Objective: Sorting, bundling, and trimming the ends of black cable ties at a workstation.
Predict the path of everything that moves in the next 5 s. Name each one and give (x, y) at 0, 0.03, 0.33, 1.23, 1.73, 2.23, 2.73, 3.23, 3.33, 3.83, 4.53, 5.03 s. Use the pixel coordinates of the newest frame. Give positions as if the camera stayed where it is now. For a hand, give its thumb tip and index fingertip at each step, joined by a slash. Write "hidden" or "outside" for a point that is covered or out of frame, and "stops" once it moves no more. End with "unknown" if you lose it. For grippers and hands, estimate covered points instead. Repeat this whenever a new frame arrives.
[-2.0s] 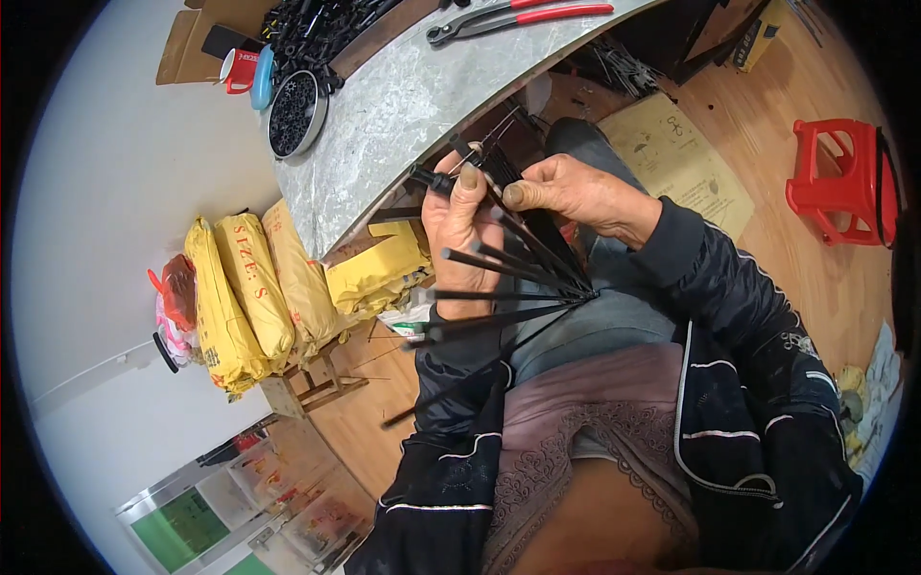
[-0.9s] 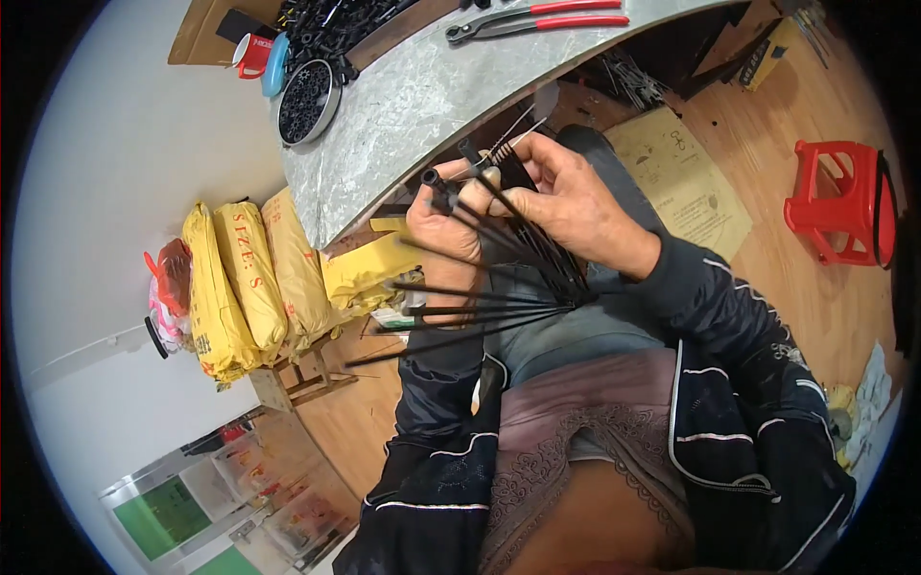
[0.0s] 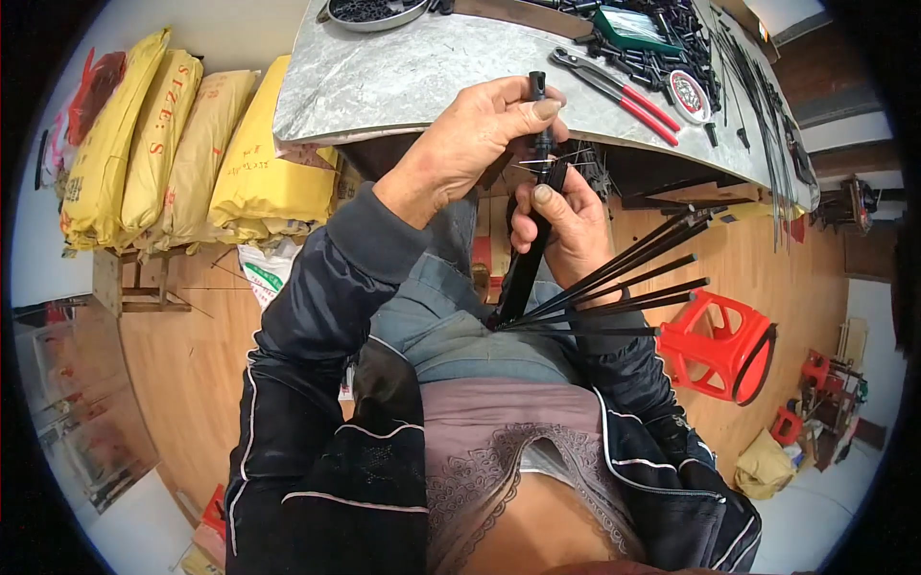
bundle of black rods with plastic hub: (531, 237) (531, 237) (531, 239) (533, 238) (533, 235) (533, 230) (535, 231) (548, 230) (552, 228) (530, 213) (540, 219) (537, 222)
left hand: (554, 103)/(562, 105) (552, 104)/(561, 103) (548, 113)/(567, 102) (545, 110)/(555, 113) (541, 147)/(545, 138) (541, 177)/(540, 148) (549, 185)/(550, 155) (523, 164)/(525, 130) (555, 214)/(558, 162) (564, 154)/(547, 128) (564, 167)/(550, 138) (554, 161)/(547, 137)
right hand: (540, 188)/(529, 177) (537, 188)/(527, 177) (536, 185)/(527, 173) (539, 180)/(529, 171) (533, 178)/(522, 168) (528, 194)/(524, 199) (543, 203)/(511, 190) (555, 184)/(536, 168) (561, 179)/(546, 162) (541, 173)/(557, 147) (547, 183)/(547, 199) (538, 187)/(547, 206)

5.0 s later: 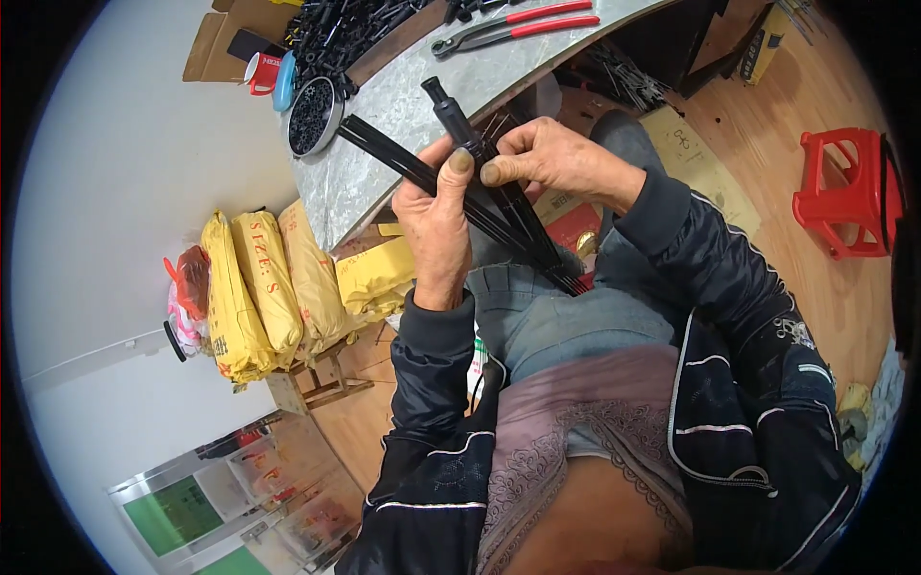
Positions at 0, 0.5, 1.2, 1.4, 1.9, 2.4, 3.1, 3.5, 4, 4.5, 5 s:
bundle of black rods with plastic hub: (501, 206) (497, 204) (496, 199) (496, 197) (494, 196) (491, 190) (487, 196) (489, 186) (479, 191) (474, 197) (475, 200)
red-handled pincers: (512, 27) (512, 27) (512, 27) (512, 27) (512, 27) (512, 27) (512, 27) (512, 27) (517, 27) (522, 11) (550, 112)
left hand: (461, 155)/(456, 135) (471, 147)/(472, 131) (462, 139)/(474, 122) (458, 130)/(482, 120) (449, 119)/(489, 114) (443, 125)/(488, 118) (427, 127)/(477, 129) (428, 128)/(475, 125) (438, 147)/(459, 121) (416, 141)/(461, 145) (419, 138)/(459, 142)
right hand: (480, 178)/(512, 181) (478, 177)/(513, 177) (482, 170)/(515, 169) (479, 168)/(503, 158) (480, 167)/(482, 156) (475, 153)/(463, 128) (483, 139)/(490, 141) (483, 114)/(490, 132) (522, 22)/(537, 13) (518, 37)/(541, 20) (590, 118)/(565, 98)

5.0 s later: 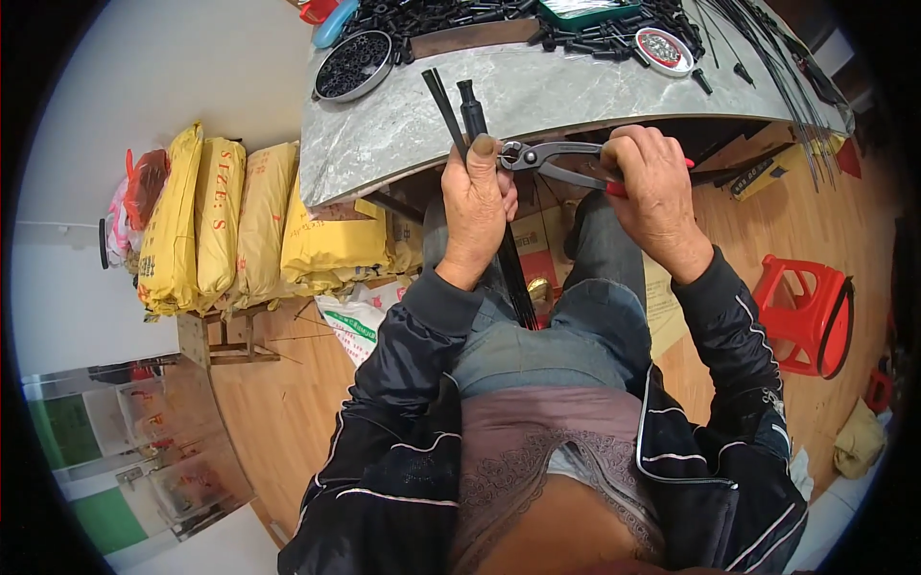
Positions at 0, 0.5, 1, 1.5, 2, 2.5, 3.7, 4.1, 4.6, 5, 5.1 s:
red-handled pincers: (593, 164) (602, 222) (597, 228) (598, 214) (594, 256) (577, 264) (606, 195) (608, 173) (607, 192) (595, 251) (593, 224)
left hand: (480, 134)/(500, 154) (503, 144)/(528, 164) (501, 152)/(533, 171) (494, 154)/(528, 178) (495, 156)/(541, 180) (489, 149)/(537, 179) (474, 142)/(519, 171) (500, 141)/(512, 173) (511, 141)/(514, 174) (509, 136)/(524, 170) (498, 134)/(531, 159)
right hand: (621, 183)/(616, 159) (620, 262)/(605, 233) (618, 261)/(607, 245) (631, 250)/(615, 236) (606, 278)/(584, 274) (571, 274)/(582, 305) (634, 220)/(642, 192) (647, 186)/(637, 159) (628, 214)/(630, 187) (591, 282)/(591, 270) (605, 265)/(595, 235)

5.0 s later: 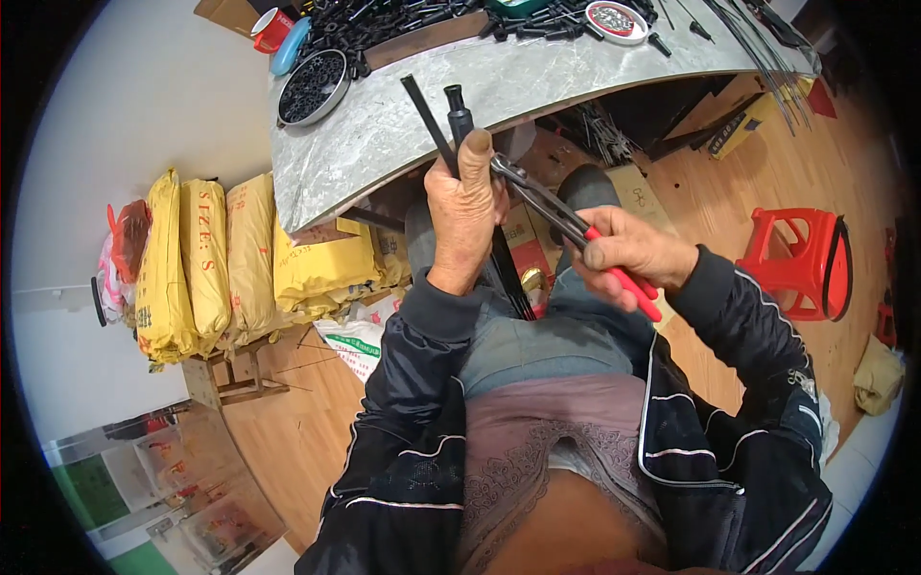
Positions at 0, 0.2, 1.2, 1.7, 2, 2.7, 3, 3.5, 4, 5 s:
red-handled pincers: (576, 230) (571, 204) (582, 190) (579, 196) (570, 259) (558, 242) (568, 235) (561, 236) (560, 257) (576, 210)
left hand: (472, 130)/(494, 162) (461, 130)/(499, 150) (450, 149)/(494, 168) (444, 152)/(493, 171) (448, 150)/(499, 166) (450, 141)/(502, 168) (446, 142)/(507, 176) (451, 136)/(516, 180) (442, 124)/(499, 162) (456, 123)/(509, 160)
right hand: (577, 262)/(577, 250) (591, 244)/(576, 216) (614, 234)/(602, 202) (608, 213)/(592, 188) (600, 258)/(597, 298) (559, 281)/(546, 283) (574, 260)/(554, 268) (550, 252)/(554, 283) (547, 275)/(545, 292) (563, 216)/(581, 259)

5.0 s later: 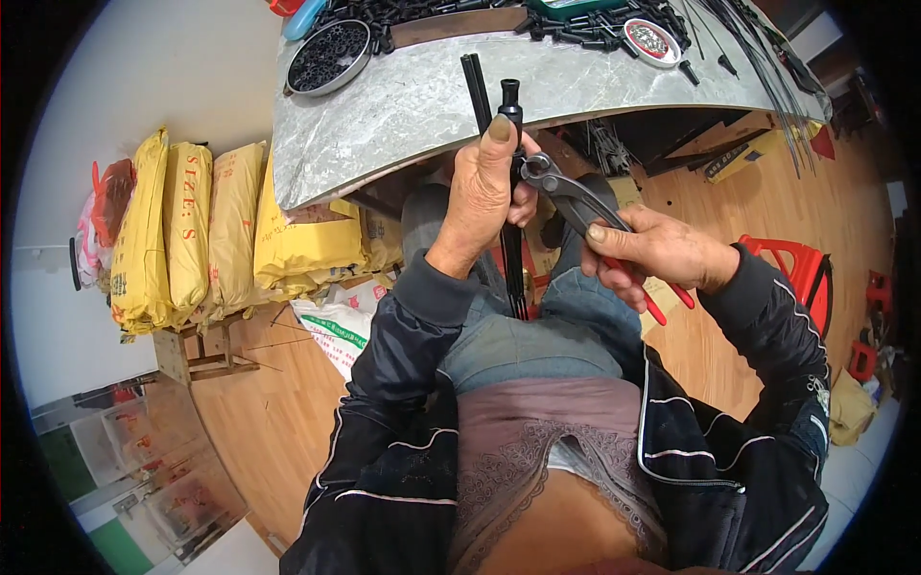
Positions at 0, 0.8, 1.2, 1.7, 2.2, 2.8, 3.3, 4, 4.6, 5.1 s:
bundle of black rods with plastic hub: (508, 200) (508, 200) (508, 201) (514, 201) (508, 197) (507, 172) (508, 175) (482, 205) (491, 205) (483, 209)
red-handled pincers: (600, 226) (594, 221) (600, 222) (604, 225) (590, 224) (651, 30) (642, 11) (541, 139) stops
left hand: (497, 119)/(537, 165) (498, 118)/(536, 158) (498, 117)/(535, 159) (500, 117)/(539, 165) (495, 113)/(537, 159) (487, 97)/(525, 133) (483, 98)/(521, 131) (458, 135)/(496, 138) (477, 144)/(508, 155) (451, 138)/(499, 141)
right hand: (590, 231)/(596, 274) (582, 228)/(585, 269) (587, 225)/(588, 263) (583, 228)/(605, 270) (573, 228)/(598, 266) (649, 41)/(655, 32) (648, 30)/(656, 28) (514, 125)/(495, 149) (502, 122)/(504, 141) (503, 129)/(495, 142)

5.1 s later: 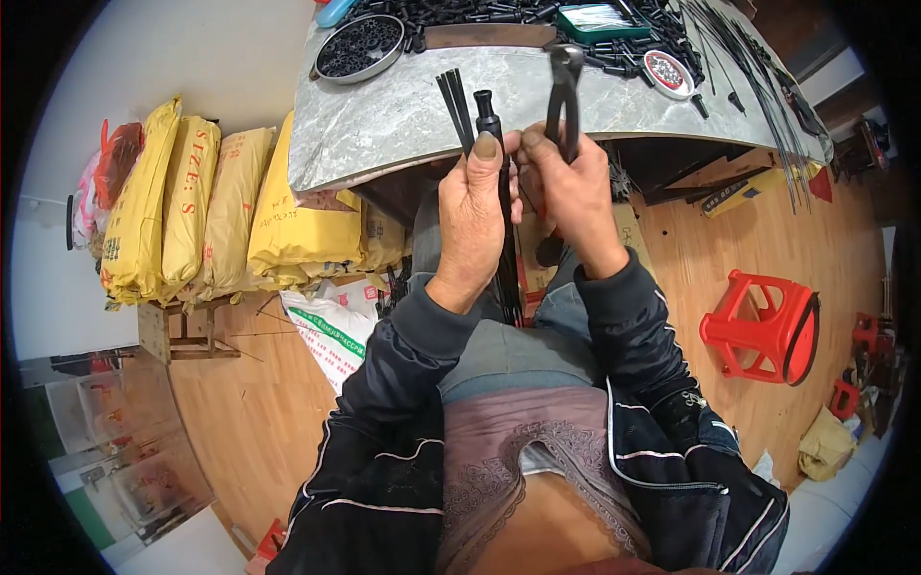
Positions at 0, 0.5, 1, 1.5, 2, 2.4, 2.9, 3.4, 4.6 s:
bundle of black rods with plastic hub: (501, 208) (502, 207) (503, 208) (497, 208) (510, 208) (516, 214) (504, 216) (511, 217) (444, 142)
red-handled pincers: (560, 144) (555, 159) (555, 163) (562, 158) (591, 252) (605, 271) (595, 258) (617, 254) (602, 93)
left hand: (482, 136)/(521, 147) (486, 135)/(524, 142) (489, 136)/(528, 147) (476, 128)/(531, 158) (500, 129)/(545, 176) (500, 133)/(553, 188) (476, 130)/(529, 178) (486, 132)/(537, 176) (253, 85)/(302, 92)
right hand: (529, 135)/(519, 147) (526, 152)/(519, 172) (525, 153)/(520, 173) (539, 166)/(534, 177) (572, 262)/(557, 259) (588, 262)/(556, 264) (560, 262)/(565, 267) (582, 255)/(575, 256) (559, 210)/(555, 209)

